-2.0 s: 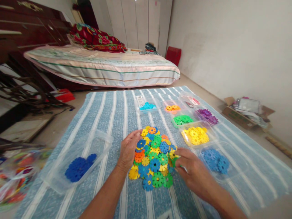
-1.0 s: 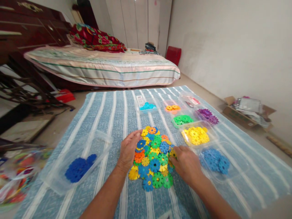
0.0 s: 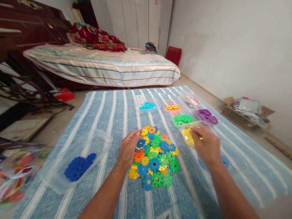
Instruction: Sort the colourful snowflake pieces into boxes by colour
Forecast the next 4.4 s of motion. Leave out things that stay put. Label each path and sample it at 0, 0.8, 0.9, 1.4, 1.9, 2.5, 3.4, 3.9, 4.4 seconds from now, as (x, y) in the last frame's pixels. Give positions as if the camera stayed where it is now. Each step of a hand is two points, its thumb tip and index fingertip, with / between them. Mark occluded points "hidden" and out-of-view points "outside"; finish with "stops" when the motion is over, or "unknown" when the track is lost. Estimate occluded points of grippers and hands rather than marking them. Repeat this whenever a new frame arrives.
large green snowflake piece: (175, 165) (172, 168) (172, 169) (206, 160) (212, 158) stops
large blue snowflake piece: (154, 164) (154, 164) (154, 164) (154, 164) (154, 164) (155, 165) (193, 134) stops
large green snowflake piece: hidden hidden hidden hidden (163, 160) (163, 160) (163, 160) (173, 158) (211, 160)
right hand: (193, 133)/(189, 132) (176, 167)/(173, 168) (176, 167)/(173, 171) (207, 156)/(205, 158) (170, 168)/(167, 164) (157, 171)/(157, 161) (163, 167)/(163, 157) (174, 163)/(174, 155) (205, 164)/(208, 157)

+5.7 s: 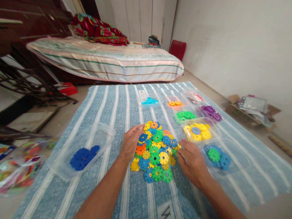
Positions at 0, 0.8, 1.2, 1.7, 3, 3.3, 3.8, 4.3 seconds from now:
large blue snowflake piece: (196, 130) (196, 130) (196, 130) (196, 130) (204, 128) hidden hidden hidden
large green snowflake piece: (214, 155) (214, 155) (214, 155) (214, 155) (214, 155) (214, 155) (216, 156) (223, 160)
small yellow snowflake piece: (172, 161) (172, 161) (172, 160) (191, 137) hidden hidden hidden hidden
right hand: (180, 154)/(176, 154) (173, 164)/(172, 162) (172, 162)/(170, 162) (193, 141)/(190, 142) (208, 126)/(206, 131) (227, 143)/(227, 145) (220, 160)/(209, 151) (220, 152)/(218, 156)

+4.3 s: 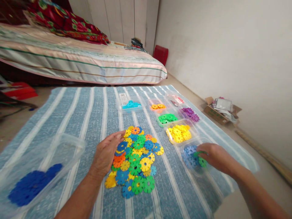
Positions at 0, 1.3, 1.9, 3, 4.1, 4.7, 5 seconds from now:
large green snowflake piece: (202, 162) (202, 162) (202, 159) (201, 151) hidden hidden hidden
small turquoise snowflake piece: (153, 170) (153, 170) (153, 170) (153, 170) (155, 173) (137, 105) hidden
right hand: (199, 153)/(198, 157) (195, 143)/(193, 145) (205, 159)/(203, 160) (201, 147)/(206, 153) (159, 175)/(157, 175) (138, 104)/(140, 105) (133, 112)/(131, 110)

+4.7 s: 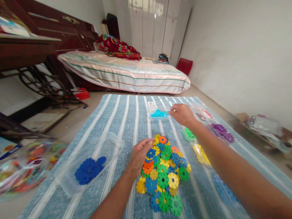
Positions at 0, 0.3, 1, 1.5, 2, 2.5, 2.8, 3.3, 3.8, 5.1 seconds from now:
clear box of turquoise pieces: (159, 113) (159, 114) (161, 125) stops
orange snowflake piece: (175, 150) (175, 150) (175, 150) (175, 150) (175, 150) (175, 150) (175, 150) (174, 149) (176, 156) hidden
right hand: (170, 113)/(171, 114) (162, 119)/(160, 117) (169, 132)/(168, 131) (168, 162)/(168, 156) (173, 151)/(171, 155) (184, 146)/(181, 149) (178, 163)/(174, 164) (175, 150)/(175, 151) (177, 152)/(177, 155) (175, 162)/(173, 161)

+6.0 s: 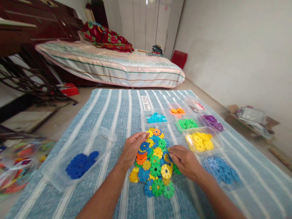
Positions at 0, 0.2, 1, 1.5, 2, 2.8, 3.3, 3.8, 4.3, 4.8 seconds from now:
small yellow snowflake piece: hidden (178, 151) (178, 151) (177, 150) (199, 137) hidden hidden hidden hidden hidden
small yellow snowflake piece: hidden (172, 150) (172, 150) (172, 150) (172, 150) (170, 149) (196, 137) hidden hidden hidden
blue snowflake piece: hidden hidden hidden hidden (179, 156) (179, 156) (179, 156) (179, 156) (180, 156) (223, 164)
right hand: (172, 155)/(167, 155) (183, 154)/(178, 152) (184, 160)/(181, 160) (178, 152)/(178, 153) (200, 139)/(197, 138) (174, 151)/(172, 154) (196, 137)/(192, 138) (182, 160)/(179, 153) (181, 158)/(180, 159) (215, 158)/(212, 157)

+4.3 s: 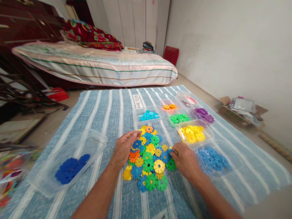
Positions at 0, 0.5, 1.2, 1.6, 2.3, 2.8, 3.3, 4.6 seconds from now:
blue snowflake piece: (172, 151) (210, 154) hidden hidden hidden hidden hidden hidden
yellow snowflake piece: (173, 152) (173, 152) (171, 149) (189, 137) hidden hidden hidden hidden
small yellow snowflake piece: hidden (165, 148) (165, 148) (165, 148) (165, 148) (166, 148) (179, 144) hidden
right hand: (173, 153)/(172, 154) (203, 150)/(201, 149) (172, 153)/(172, 156) (190, 141)/(188, 138) (172, 151)/(170, 154) (167, 149)/(167, 151) (180, 147)/(178, 147) (172, 157)/(169, 157)

